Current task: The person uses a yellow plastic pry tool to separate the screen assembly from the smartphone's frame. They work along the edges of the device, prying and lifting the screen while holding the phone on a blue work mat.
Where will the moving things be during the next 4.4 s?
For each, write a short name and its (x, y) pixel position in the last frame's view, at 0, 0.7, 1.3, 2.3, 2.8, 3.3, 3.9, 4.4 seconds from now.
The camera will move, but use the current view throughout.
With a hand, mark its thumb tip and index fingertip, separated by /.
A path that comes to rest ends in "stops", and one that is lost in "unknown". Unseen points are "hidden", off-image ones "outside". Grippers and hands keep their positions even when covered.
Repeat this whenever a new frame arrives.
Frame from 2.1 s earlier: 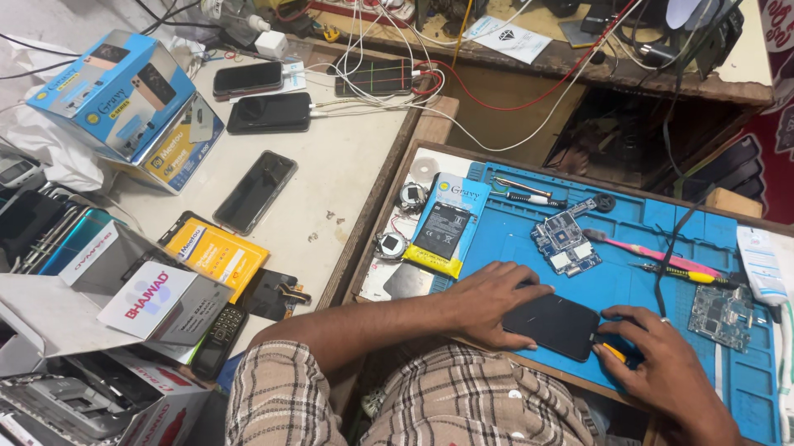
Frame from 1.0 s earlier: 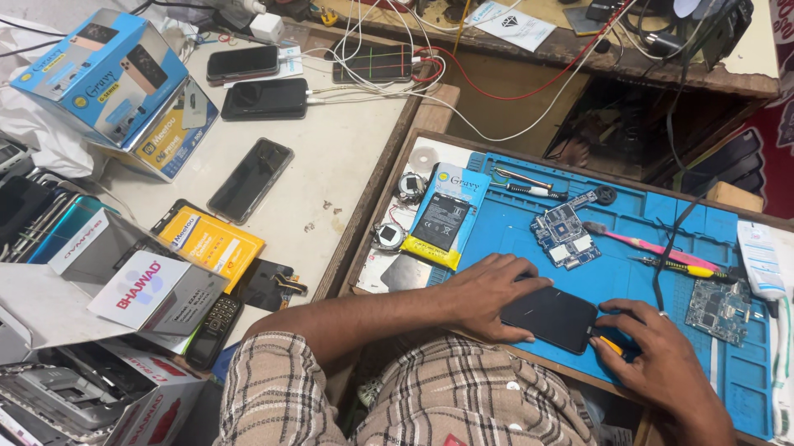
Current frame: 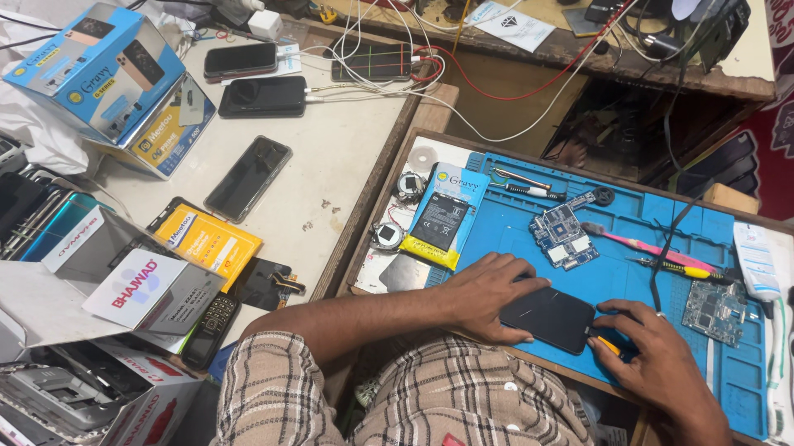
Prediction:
right hand: (589, 345)/(598, 330) (590, 342)/(599, 328) (584, 342)/(594, 325) (586, 341)/(594, 323) (589, 338)/(597, 321) (590, 340)/(597, 322) (596, 334)/(603, 310) outside/(611, 437)

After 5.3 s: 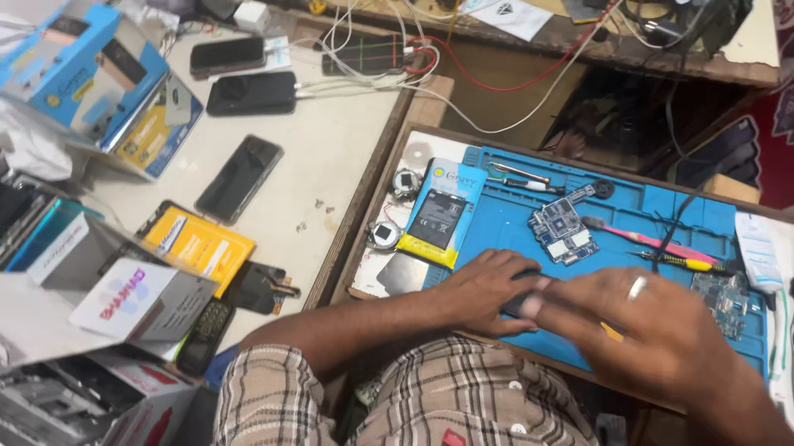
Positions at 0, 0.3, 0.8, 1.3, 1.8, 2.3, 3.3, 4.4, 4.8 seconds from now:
black smartphone: (526, 295) (550, 298) (553, 305) (553, 303) (552, 295) stops
black cable with yellow plug: (612, 332) (610, 325) (609, 318) (613, 317) stops
right hand: (565, 326)/(538, 303) (604, 301)/(607, 282) (611, 304)/(618, 285) (604, 310)/(609, 288) (600, 316)/(601, 290) (595, 317)/(597, 292) (595, 318)/(594, 289) (596, 316)/(597, 287) (595, 315)/(602, 269)

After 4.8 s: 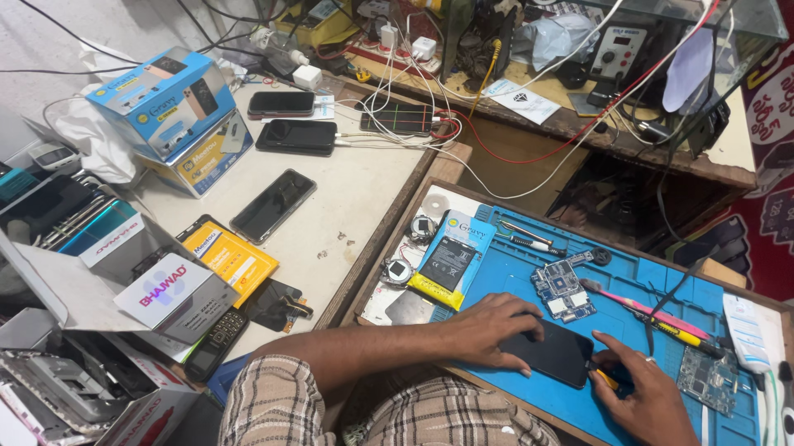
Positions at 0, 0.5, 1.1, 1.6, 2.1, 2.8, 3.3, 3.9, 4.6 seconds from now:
right hand: (589, 379)/(597, 335) (589, 377)/(593, 339) (601, 382)/(596, 349) (594, 386)/(592, 355) (584, 381)/(586, 350) (590, 378)/(589, 349) (587, 382)/(591, 347) (585, 381)/(590, 350) (589, 377)/(599, 334)

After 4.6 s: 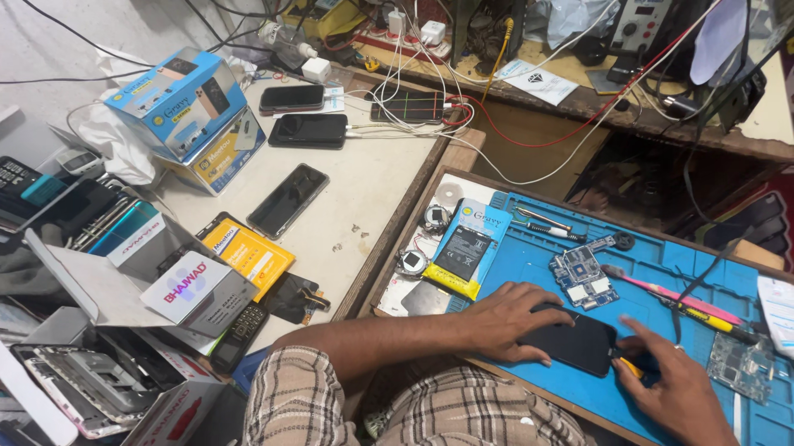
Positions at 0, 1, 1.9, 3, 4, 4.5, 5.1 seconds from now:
black smartphone: (568, 338) (564, 339) (562, 339) (577, 338) (584, 338) (579, 334) (574, 332)
black cable with yellow plug: (629, 367) (627, 365) (628, 365) (634, 365) (646, 370) (642, 367) (638, 364)
right hand: (614, 368)/(625, 323) (611, 366)/(618, 348) (611, 366)/(617, 348) (622, 369)/(622, 353) (628, 366)/(630, 350) (622, 365)/(630, 346) (623, 362)/(627, 343)

